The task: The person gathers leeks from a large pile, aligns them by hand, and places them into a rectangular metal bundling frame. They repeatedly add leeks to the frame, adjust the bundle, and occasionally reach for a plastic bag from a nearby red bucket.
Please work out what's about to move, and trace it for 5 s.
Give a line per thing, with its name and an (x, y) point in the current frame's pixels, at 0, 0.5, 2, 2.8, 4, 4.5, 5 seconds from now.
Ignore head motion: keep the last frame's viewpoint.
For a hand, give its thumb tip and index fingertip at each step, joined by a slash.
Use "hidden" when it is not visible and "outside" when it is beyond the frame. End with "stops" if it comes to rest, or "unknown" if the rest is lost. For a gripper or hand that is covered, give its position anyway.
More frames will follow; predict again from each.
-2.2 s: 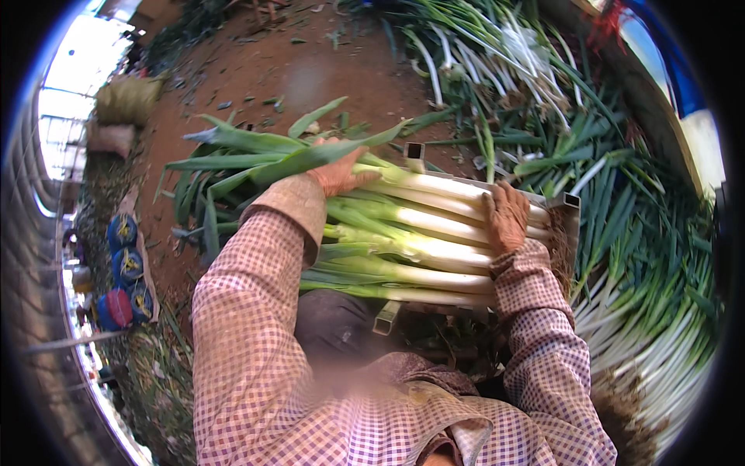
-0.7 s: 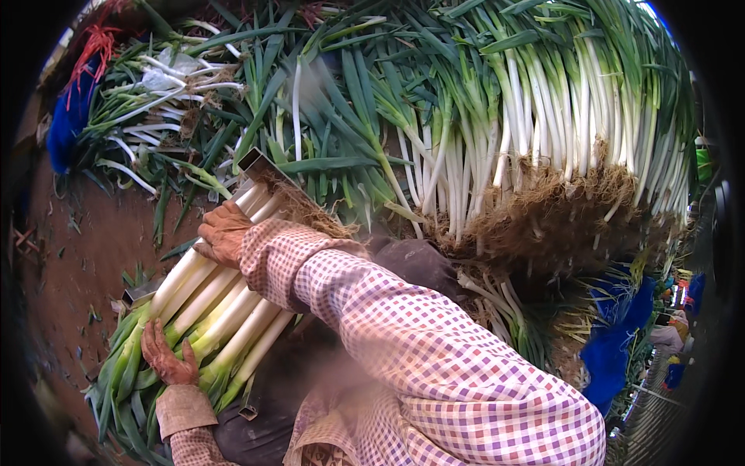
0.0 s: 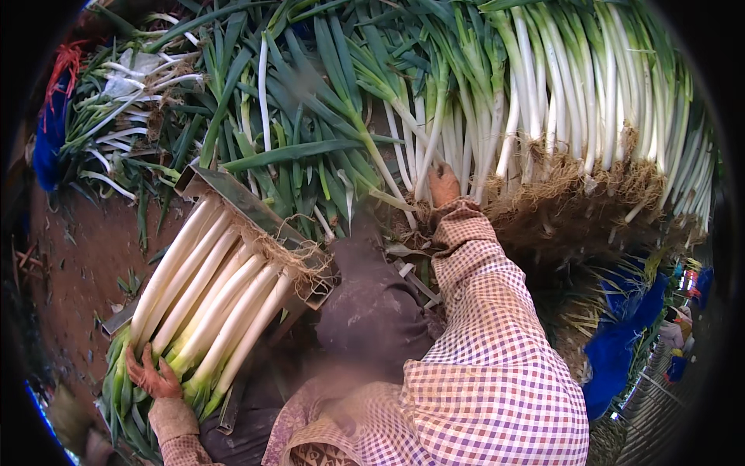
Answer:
pair of leeks with roots: (428, 134) (425, 124) (448, 111) (598, 344) hidden hidden hidden
left hand: (159, 357)/(143, 343) (156, 365)/(140, 352) (158, 344)/(146, 335) (141, 331)/(132, 323) (157, 367)/(142, 357) stops
right hand: (429, 167)/(441, 164) (422, 159)/(436, 154) (435, 151)/(433, 150) (590, 314)/(585, 310) (397, 159)/(413, 140) (397, 172)/(411, 160) (388, 201)/(406, 181)

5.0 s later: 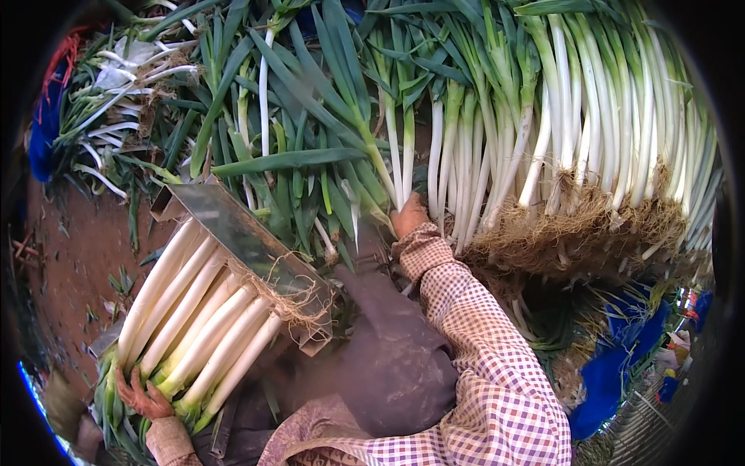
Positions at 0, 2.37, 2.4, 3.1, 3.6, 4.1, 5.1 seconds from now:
few slender leeks: (398, 137) (525, 339) (524, 340) hidden hidden hidden hidden
single long leek: hidden hidden hidden (516, 326) (517, 329) (478, 388) hidden
left hand: (145, 380)/(131, 368) (124, 337)/(114, 324) (123, 338)/(113, 324) (122, 394)/(112, 387) (112, 372)/(99, 360) unknown
right hand: (396, 214)/(416, 194) (491, 334)/(496, 329) (489, 336)/(496, 330) (479, 316)/(491, 292) (484, 313)/(484, 295) unknown

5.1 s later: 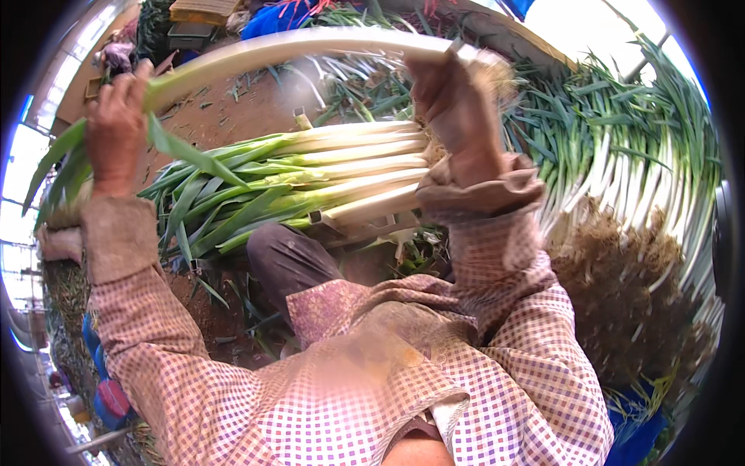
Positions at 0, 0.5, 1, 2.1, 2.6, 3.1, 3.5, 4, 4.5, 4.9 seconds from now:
single long leek: (221, 64) (253, 158) (142, 184) (310, 149) (296, 148) stops
pair of thick leeks: hidden hidden hidden (600, 146) (600, 146) (593, 151) (588, 148) (579, 146) (557, 197) (536, 163)
left hand: (132, 101)/(147, 62) (214, 186)/(214, 166) (78, 223)/(77, 202) (258, 162)/(251, 152) (256, 161)/(251, 150) (247, 168)/(241, 156) (250, 162)/(245, 152) (256, 157)/(252, 147) (575, 195)/(547, 191) (521, 87)/(529, 100)
right hand: (452, 52)/(432, 54) (383, 115)/(378, 123) (266, 135)/(256, 144) (363, 149)/(367, 148) (574, 154)/(588, 158) (576, 183)/(583, 187) (572, 166)/(571, 179) (552, 191)/(542, 192) (539, 289)/(538, 273) (530, 319)/(543, 283)

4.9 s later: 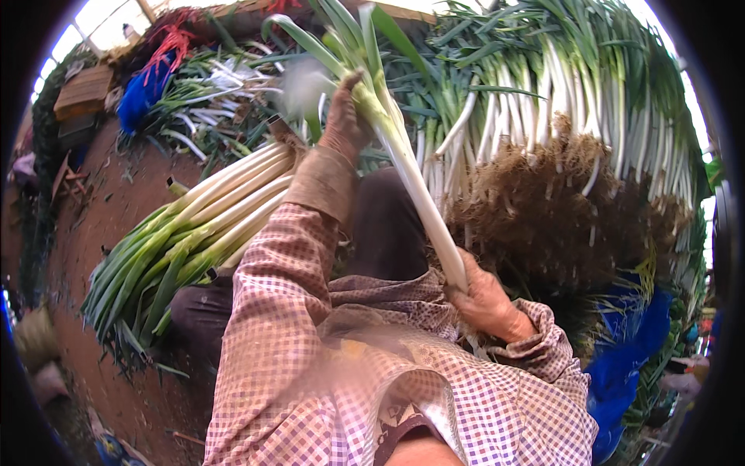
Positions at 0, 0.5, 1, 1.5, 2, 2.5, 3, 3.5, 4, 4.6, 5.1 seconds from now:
pair of thick leeks: (390, 134) (157, 232) (222, 259) (227, 253) (220, 263) (222, 268) (217, 265) stops
small bunch of thick leeks: hidden hidden hidden hidden hidden hidden hidden hidden (508, 101) (508, 93) (490, 93)
left hand: (356, 65)/(373, 73) (102, 269)/(117, 250) (206, 291)/(189, 269) (207, 294)/(204, 270) (224, 289)/(217, 262) (215, 277)/(210, 258) (185, 352)/(186, 354) (170, 281)/(156, 264) (163, 277)/(154, 264) (163, 274)/(155, 259) (173, 254)/(166, 240)
right hand: (450, 286)/(450, 246) (280, 178)/(259, 169) (310, 204)/(295, 191) (285, 231)/(270, 212) (266, 194)/(265, 170) (270, 195)/(272, 174) (270, 191)/(275, 171) (268, 207)/(273, 187) (259, 182)/(265, 169) (501, 132)/(522, 123) (473, 126)/(477, 132)

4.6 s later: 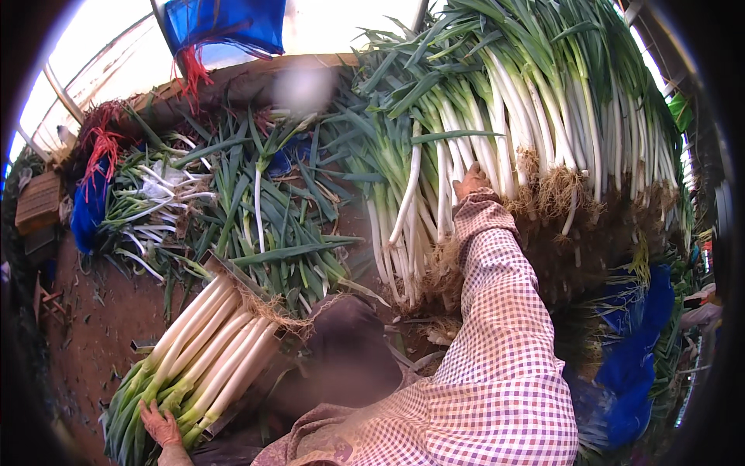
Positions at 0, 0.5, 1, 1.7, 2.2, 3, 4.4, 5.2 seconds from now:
small bunch of thick leeks: (456, 140) (435, 161) (407, 224) (185, 403) (143, 375) (160, 360) stops
single leafy leek: hidden hidden hidden (351, 239) (351, 239) (351, 239) (360, 265) (118, 358)
left hand: (163, 414)/(150, 401) (165, 395)/(154, 383) (257, 329)/(250, 307) (123, 300)/(136, 267) (125, 388)/(126, 375) (144, 373)/(133, 363) (130, 373)/(127, 370) (122, 432)/(107, 412)
right hand: (456, 183)/(478, 162) (423, 198)/(429, 197) (391, 272)/(388, 272) (383, 436)/(355, 409) (185, 307)/(186, 285) (207, 298)/(207, 287) (369, 303)/(379, 299) (202, 365)/(168, 346)

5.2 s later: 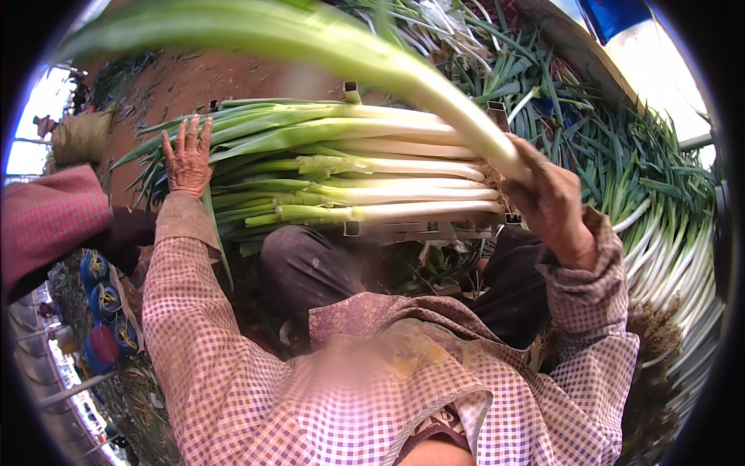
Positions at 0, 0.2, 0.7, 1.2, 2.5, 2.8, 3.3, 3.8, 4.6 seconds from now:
single leafy leek: (402, 72) (309, 187) (334, 213) (365, 209) (365, 209) (365, 209) hidden hidden hidden
handful of leeks with roots: hidden hidden hidden (670, 250) (655, 245) (654, 275) (637, 338) (614, 329) (635, 345)
left hand: (201, 149)/(209, 118) (187, 159)/(182, 135) (179, 287)/(170, 286) (345, 210)/(356, 188) (326, 208)/(325, 187) (363, 161)/(365, 144) (594, 317)/(584, 321) (567, 314)/(563, 309) (577, 319)/(579, 300)
right hand: (501, 180)/(507, 135) (392, 207)/(382, 174) (409, 227)/(396, 199) (448, 216)/(461, 191) (623, 260)/(626, 259) (616, 297)/(608, 285) (573, 378)/(570, 347) (556, 360)/(554, 346) (565, 337)/(533, 324)

